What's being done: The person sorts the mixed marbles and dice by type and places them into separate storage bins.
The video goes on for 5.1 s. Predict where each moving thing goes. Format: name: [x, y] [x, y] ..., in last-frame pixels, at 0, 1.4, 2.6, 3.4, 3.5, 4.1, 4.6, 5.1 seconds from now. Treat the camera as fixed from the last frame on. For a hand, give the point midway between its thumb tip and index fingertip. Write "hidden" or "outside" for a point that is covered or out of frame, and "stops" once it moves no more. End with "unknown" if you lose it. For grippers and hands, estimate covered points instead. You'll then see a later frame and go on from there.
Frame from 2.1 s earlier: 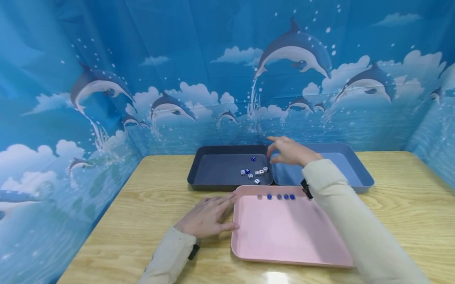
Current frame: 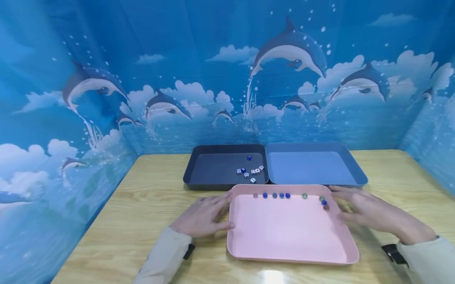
clear grey glass marble: [255, 196] [255, 196] [255, 196] hidden hidden hidden hidden [271, 171]
left hand: [235, 209] [235, 207] [258, 195] [258, 195] [257, 196] [254, 194] [263, 193] [273, 176]

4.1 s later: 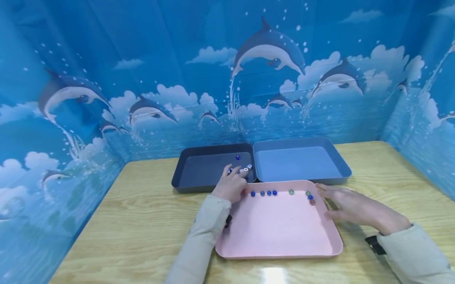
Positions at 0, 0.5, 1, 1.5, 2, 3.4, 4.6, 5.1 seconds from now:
left hand: [242, 194] [251, 192] [260, 175] [261, 168] [262, 164] [262, 161] [267, 178] [263, 185]

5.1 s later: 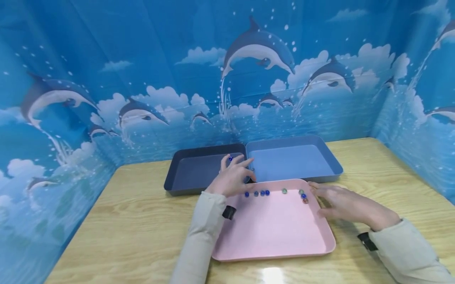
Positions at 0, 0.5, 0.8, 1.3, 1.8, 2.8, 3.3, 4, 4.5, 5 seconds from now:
dark blue glass marble: [247, 194] [247, 194] [247, 194] [247, 194] [246, 196] [247, 196] [246, 197] [252, 173] [246, 161] [253, 155]
left hand: [256, 185] [250, 190] [246, 192] [246, 193] [246, 197] [249, 198] [249, 199] [253, 176] [247, 163] [253, 157]

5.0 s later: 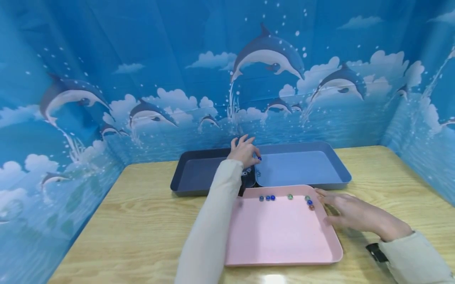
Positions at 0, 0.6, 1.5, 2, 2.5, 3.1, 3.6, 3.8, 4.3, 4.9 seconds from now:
left hand: [260, 161] [259, 156] [259, 157] [260, 162] [263, 176] [266, 191] [262, 199] stops

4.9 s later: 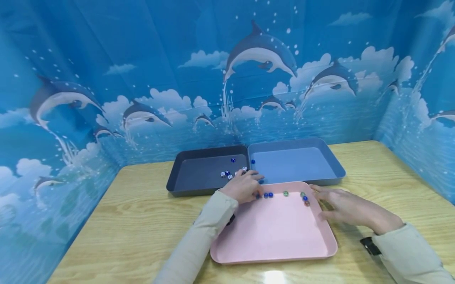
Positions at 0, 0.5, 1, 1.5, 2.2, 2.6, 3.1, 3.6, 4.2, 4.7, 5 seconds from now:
teal-blue glass marble: [258, 196] [259, 190] [261, 184] [260, 182] [259, 168] [253, 162] [254, 162] hidden hidden hidden hidden
left hand: [260, 197] [261, 194] [263, 189] [262, 186] [259, 172] [255, 163] [256, 160] [255, 157] [254, 159] [258, 163] [260, 168]

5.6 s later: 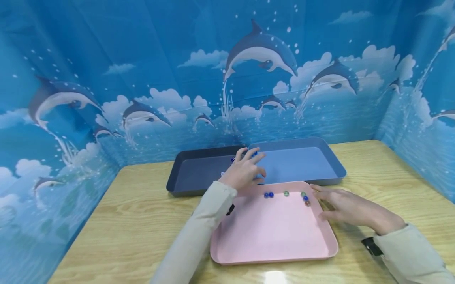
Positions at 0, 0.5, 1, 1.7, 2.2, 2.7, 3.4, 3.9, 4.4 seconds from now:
medium blue glass marble: [266, 195] [266, 195] [267, 195] [265, 195] [265, 195] [267, 194] [265, 177] [256, 161] [254, 159]
left hand: [264, 180] [266, 191] [267, 194] [268, 196] [267, 197] [268, 196] [266, 179] [257, 164] [255, 162]

